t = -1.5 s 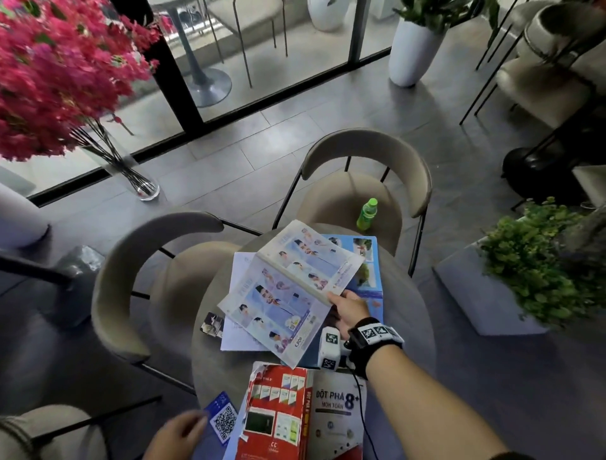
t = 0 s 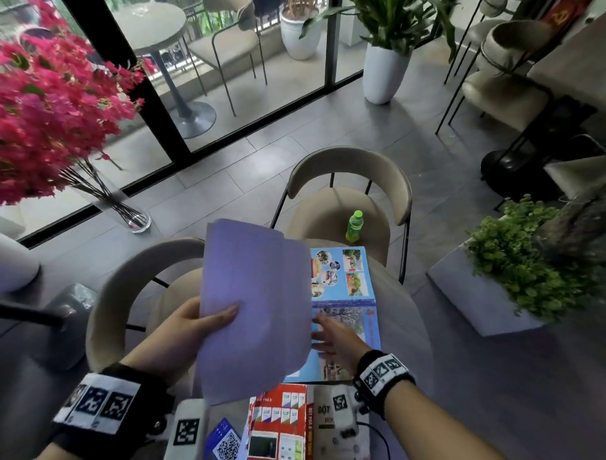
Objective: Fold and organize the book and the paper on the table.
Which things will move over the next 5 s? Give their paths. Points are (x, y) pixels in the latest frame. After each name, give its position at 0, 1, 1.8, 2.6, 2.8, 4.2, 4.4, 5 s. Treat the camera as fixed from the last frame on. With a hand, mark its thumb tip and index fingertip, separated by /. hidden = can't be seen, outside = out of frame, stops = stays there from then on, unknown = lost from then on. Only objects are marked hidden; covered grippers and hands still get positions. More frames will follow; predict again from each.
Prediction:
white K-pop photo notebook: (258, 308) (284, 316) (416, 350) (420, 337) (415, 326) stops
blue school notebook: (341, 304) (341, 304) (341, 304) (341, 304) (341, 304) (282, 299) (286, 280) (254, 308)
left hand: (237, 307)/(247, 308) (294, 326)/(307, 304) (287, 409)/(291, 403) unknown
right hand: (314, 309)/(307, 320) (289, 305)/(285, 298) (425, 342)/(419, 336) (427, 333)/(428, 332) (432, 315)/(437, 312) (318, 278)/(316, 280) (320, 276)/(313, 280) (307, 295)/(308, 279)

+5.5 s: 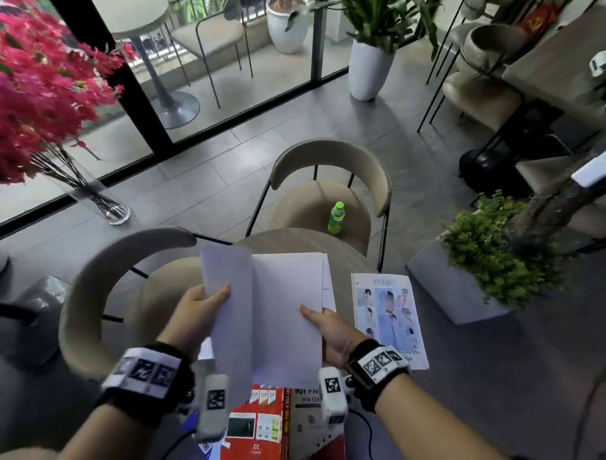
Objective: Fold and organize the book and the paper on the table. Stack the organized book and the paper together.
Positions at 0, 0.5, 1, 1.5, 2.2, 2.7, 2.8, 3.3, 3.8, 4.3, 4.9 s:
blue school notebook: (265, 318) (331, 290) (376, 327) (386, 327) (373, 322) (381, 309) stops
food-illustrated notebook with handwritten pages: (328, 289) (328, 289) (328, 289) (328, 289) (328, 289) (328, 289) (219, 272) (225, 280) (215, 268) (226, 239) (326, 282)
left hand: (230, 287)/(238, 294) (362, 313)/(340, 285) (362, 345)/(353, 317) (340, 366)/(343, 356) (242, 338)/(215, 335) (222, 303)/(193, 296) (220, 299)/(196, 295) (208, 293)/(210, 295) (205, 289)/(210, 290) (258, 265)/(259, 270) (338, 325)/(334, 304)
right hand: (299, 309)/(289, 313) (353, 295)/(332, 297) (389, 314)/(387, 312) (403, 321)/(411, 314) (395, 309)/(397, 308) (339, 313)/(346, 302) (328, 315)/(336, 305) (306, 298)/(319, 290) (289, 290)/(291, 291) (258, 260)/(255, 282) (331, 291)/(335, 297)

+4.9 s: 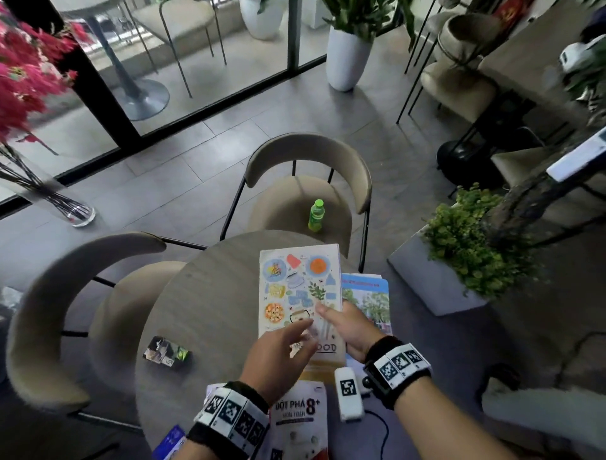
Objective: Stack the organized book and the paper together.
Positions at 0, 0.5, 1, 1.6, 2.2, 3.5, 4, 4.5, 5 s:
blue school notebook: (369, 302) (369, 302) (369, 302) (362, 265) (301, 249) (298, 332) stops
food-illustrated notebook with handwritten pages: (301, 304) (359, 326) (359, 326) (338, 311) (277, 288) (248, 307) stops
red and white math book: (289, 419) (289, 419) (289, 419) (289, 419) (289, 419) (276, 452) outside outside (293, 400)
left hand: (318, 341)/(313, 316) (315, 363)/(311, 346) (338, 348)/(323, 330) (321, 319)/(314, 326) (260, 308)/(264, 299) (285, 397)/(252, 409) (297, 430)/(253, 446) (275, 426)/(262, 444) (260, 325)/(263, 342)
right hand: (310, 301)/(315, 306) (372, 321)/(371, 323) (375, 318)/(378, 320) (359, 299)/(361, 292) (292, 277)/(294, 276) (350, 383)/(345, 386) unknown

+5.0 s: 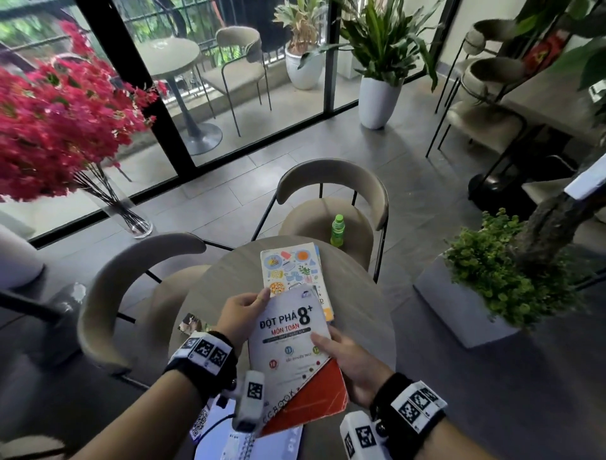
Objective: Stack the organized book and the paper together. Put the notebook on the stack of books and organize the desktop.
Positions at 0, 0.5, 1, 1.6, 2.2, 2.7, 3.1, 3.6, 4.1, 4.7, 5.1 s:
food-illustrated notebook with handwritten pages: (294, 270) (294, 270) (294, 270) (294, 270) (294, 270) (294, 270) (294, 270) (294, 270) (294, 270) (294, 270) (260, 262)
red and white math book: (294, 359) (310, 283) (295, 280) (297, 281) (297, 281) (297, 281) (297, 281) (297, 281) (297, 281) (297, 281) (278, 278)
small light blue spiral planner: (254, 442) (254, 442) (254, 442) (254, 442) (254, 432) (242, 420) (220, 371) (255, 343) (288, 281) (306, 283) (306, 285)
left hand: (271, 291)/(273, 309) (250, 371)/(249, 354) (242, 409)/(247, 394) outside/(244, 454) outside/(269, 443) outside/(246, 419) (195, 394)/(207, 386) (244, 382)/(250, 351) (247, 320)/(247, 299) (262, 294)/(249, 295) (287, 280)/(275, 293)
right hand: (311, 335)/(302, 330) (322, 277)/(321, 270) (306, 274)/(305, 269) (320, 372)/(318, 377) (308, 401)/(306, 408) (312, 372)/(298, 399) (265, 363)/(261, 376) (270, 315)/(241, 334) (288, 279)/(287, 270) (316, 274)/(330, 269) (312, 279)/(314, 289)

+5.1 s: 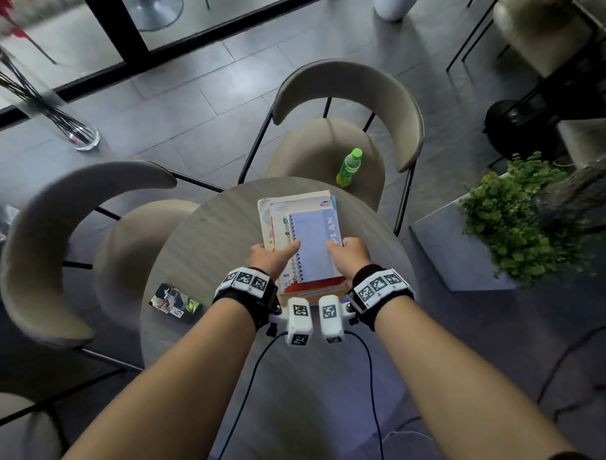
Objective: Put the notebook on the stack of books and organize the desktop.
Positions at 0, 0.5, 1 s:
food-illustrated notebook with handwritten pages: (268, 232) (262, 228) (312, 261)
red and white math book: (281, 237) (279, 237) (314, 272)
small light blue spiral planner: (315, 245) (315, 256) (319, 293)
left hand: (295, 242)/(274, 250) (300, 266)/(273, 250) (301, 303)/(267, 275)
right hand: (328, 244)/(329, 256) (307, 254)/(333, 240) (317, 298)/(365, 249)

